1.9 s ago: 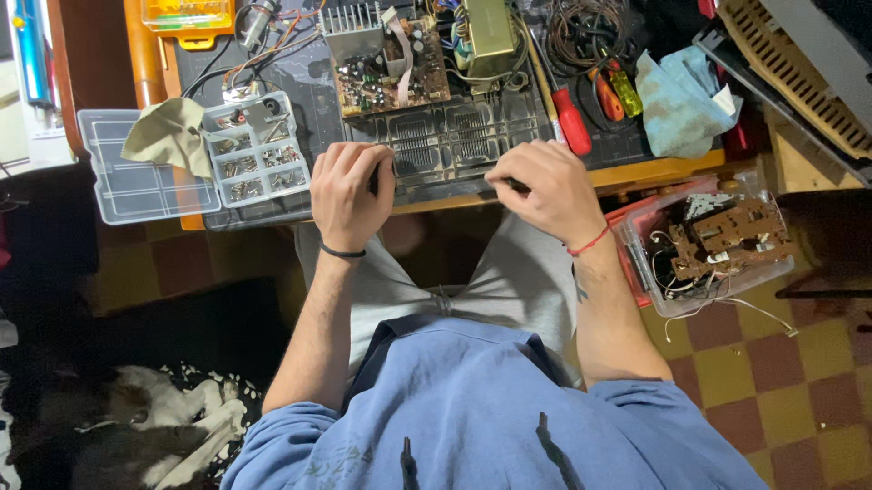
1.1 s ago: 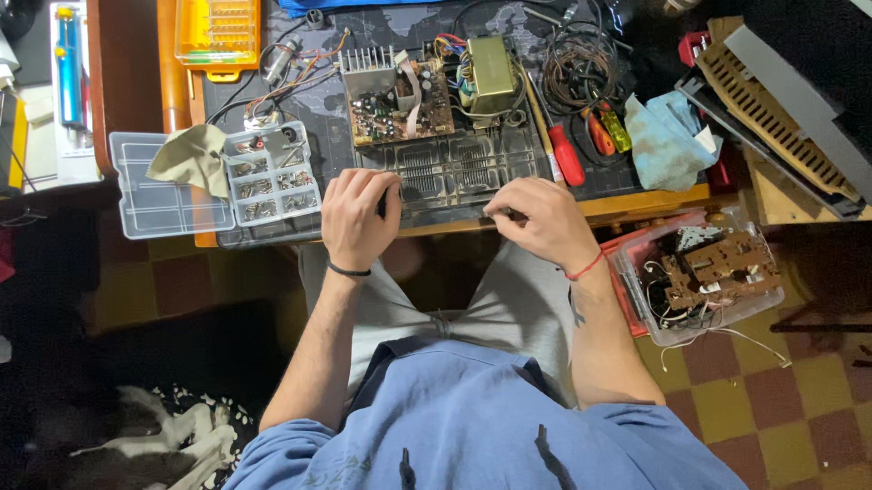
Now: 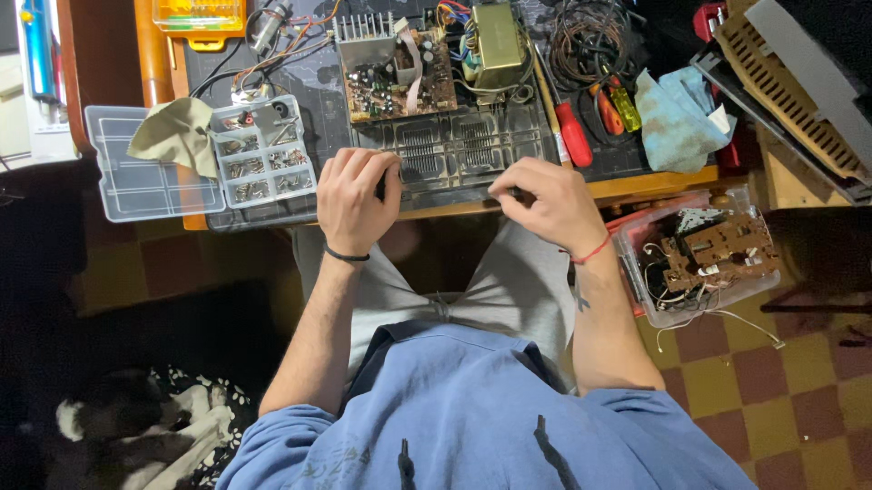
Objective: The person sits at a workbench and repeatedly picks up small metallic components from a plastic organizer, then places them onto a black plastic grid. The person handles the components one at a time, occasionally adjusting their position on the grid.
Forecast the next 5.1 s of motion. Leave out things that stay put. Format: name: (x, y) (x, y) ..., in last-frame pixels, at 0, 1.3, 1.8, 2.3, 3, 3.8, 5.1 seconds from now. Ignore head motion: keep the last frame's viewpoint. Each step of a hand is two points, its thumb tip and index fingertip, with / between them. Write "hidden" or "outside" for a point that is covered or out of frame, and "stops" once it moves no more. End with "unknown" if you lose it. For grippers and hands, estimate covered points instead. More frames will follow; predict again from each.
small cotton swab: (492, 203) (483, 194) (473, 206) (489, 189) (420, 212) (426, 197) (419, 203)
right hand: (500, 192)/(496, 193) (488, 186)/(482, 186) (486, 194)/(474, 196) (501, 183)/(490, 184) (427, 207)/(419, 205) (432, 194)/(424, 188) (427, 201)/(422, 196)

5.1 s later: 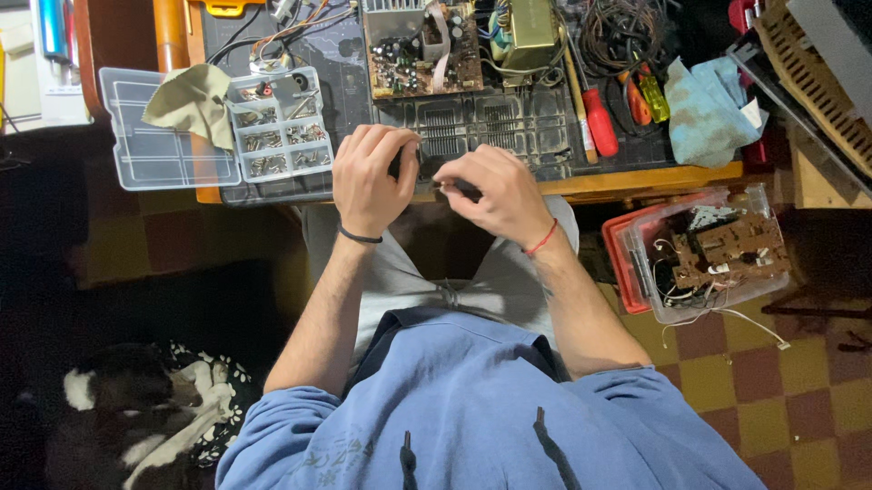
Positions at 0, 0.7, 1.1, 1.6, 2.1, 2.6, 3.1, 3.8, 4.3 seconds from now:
right hand: (446, 185)/(442, 179) (450, 177)/(442, 174) (445, 189)/(440, 186) (443, 181)/(433, 172) (441, 181)/(432, 173) (439, 182)/(426, 171) (434, 184)/(417, 156) stops

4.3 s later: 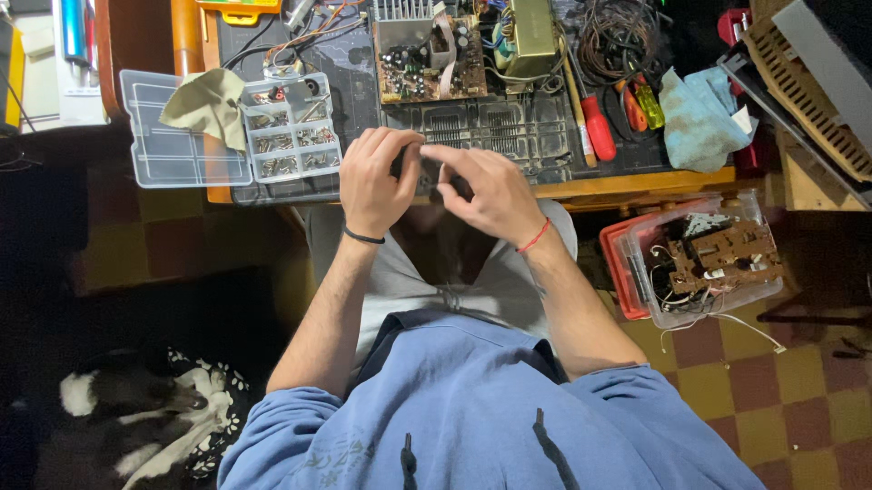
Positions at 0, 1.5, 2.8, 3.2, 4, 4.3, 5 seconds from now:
left hand: (415, 143)/(423, 141) (409, 140)/(420, 127) (409, 143)/(420, 131) (395, 140)/(416, 130) (406, 142)/(415, 128) stops
right hand: (440, 186)/(424, 152) (450, 178)/(432, 141) (449, 189)/(432, 153) (439, 187)/(416, 155) (438, 197)/(415, 168) (451, 177)/(431, 145) (446, 183)/(431, 155)

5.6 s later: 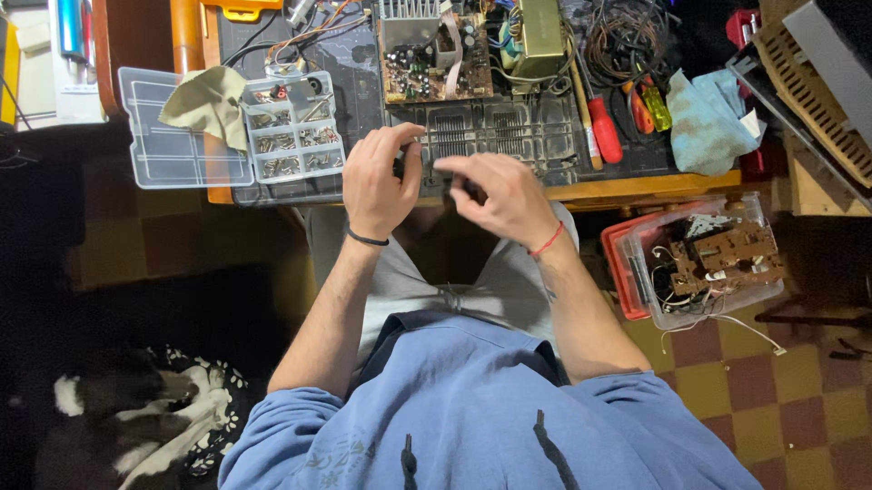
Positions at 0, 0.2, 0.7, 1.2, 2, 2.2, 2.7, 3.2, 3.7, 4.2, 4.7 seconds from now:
small cotton swab: (463, 181) (467, 183) (524, 186) (538, 185) (541, 186) (543, 187) (574, 176) (524, 211) (530, 214) (545, 182) (549, 181)
left hand: (415, 143)/(425, 130) (416, 142)/(424, 131) (416, 144)/(430, 135) (459, 198)/(471, 178) (506, 231)/(506, 210) (502, 221)/(504, 192) (507, 215)/(499, 212) (518, 213)/(522, 205) (525, 209)/(523, 203) (481, 161)/(490, 148) (479, 151)/(490, 138)
right hand: (453, 190)/(437, 167) (473, 180)/(463, 154) (529, 188)/(524, 166) (553, 178)/(534, 173) (553, 182)/(542, 172) (552, 183)/(546, 174) (585, 175)/(585, 163) (529, 212)/(532, 198) (534, 212)/(533, 210) (551, 175)/(551, 174) (558, 176)/(556, 176)

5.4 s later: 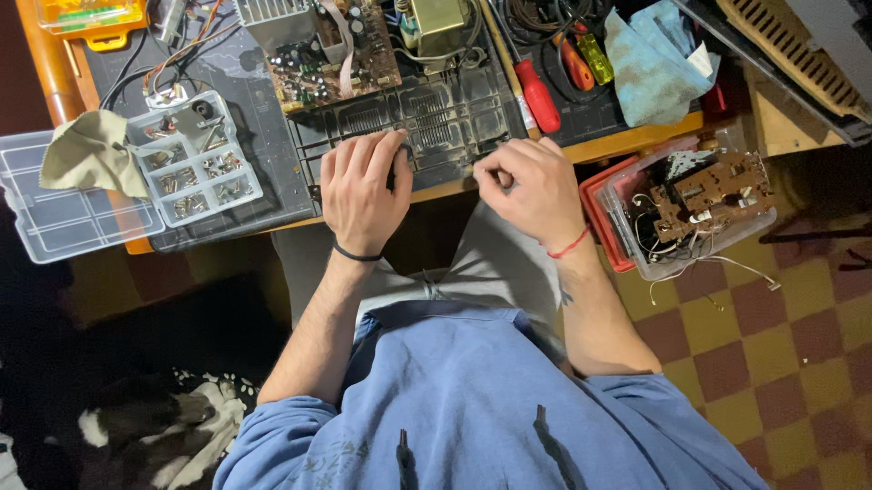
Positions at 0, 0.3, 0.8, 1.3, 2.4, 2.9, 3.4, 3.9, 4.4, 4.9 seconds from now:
small cotton swab: (470, 169) (468, 163) (452, 182) (448, 177) (451, 167) (456, 171) (459, 168) (461, 168) (460, 165) (463, 179)
left hand: (400, 152)/(404, 134) (402, 159)/(409, 149) (439, 186)/(447, 174) (436, 178)/(432, 167) (439, 170)/(445, 169) (441, 171)/(445, 178) (445, 168)/(443, 185) (449, 168)/(443, 185) (447, 164)/(442, 185) (447, 180)/(457, 190)
right hand: (479, 167)/(479, 168) (476, 165)/(472, 160) (451, 182)/(452, 176) (467, 186)/(452, 178) (524, 111)/(507, 98) (520, 115)/(505, 95) (516, 116)/(502, 100) stops

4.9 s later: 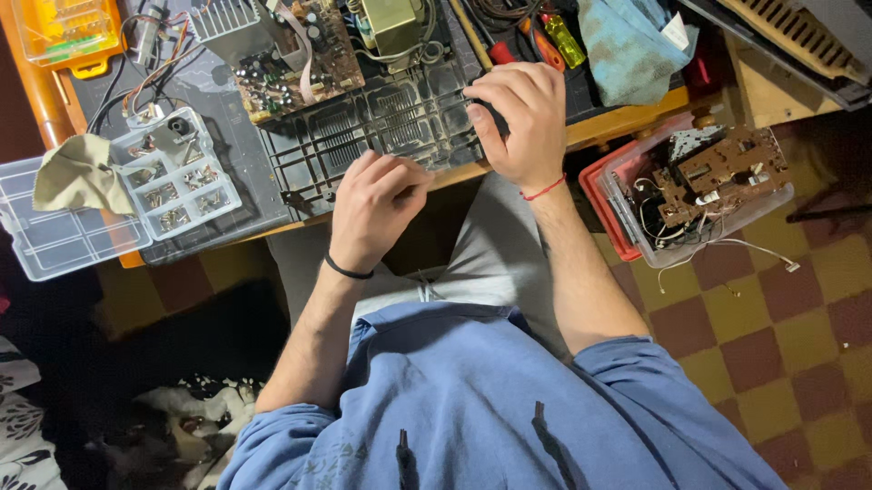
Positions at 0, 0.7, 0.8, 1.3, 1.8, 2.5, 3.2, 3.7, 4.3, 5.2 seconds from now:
left hand: (417, 175)/(428, 185) (415, 173)/(408, 180) (415, 171)/(408, 178) (423, 171)/(418, 174) (426, 171)/(426, 184) (415, 176)/(418, 191) (426, 168)/(411, 187) (416, 176)/(416, 190) (418, 167)/(411, 190) (424, 188)/(421, 195)

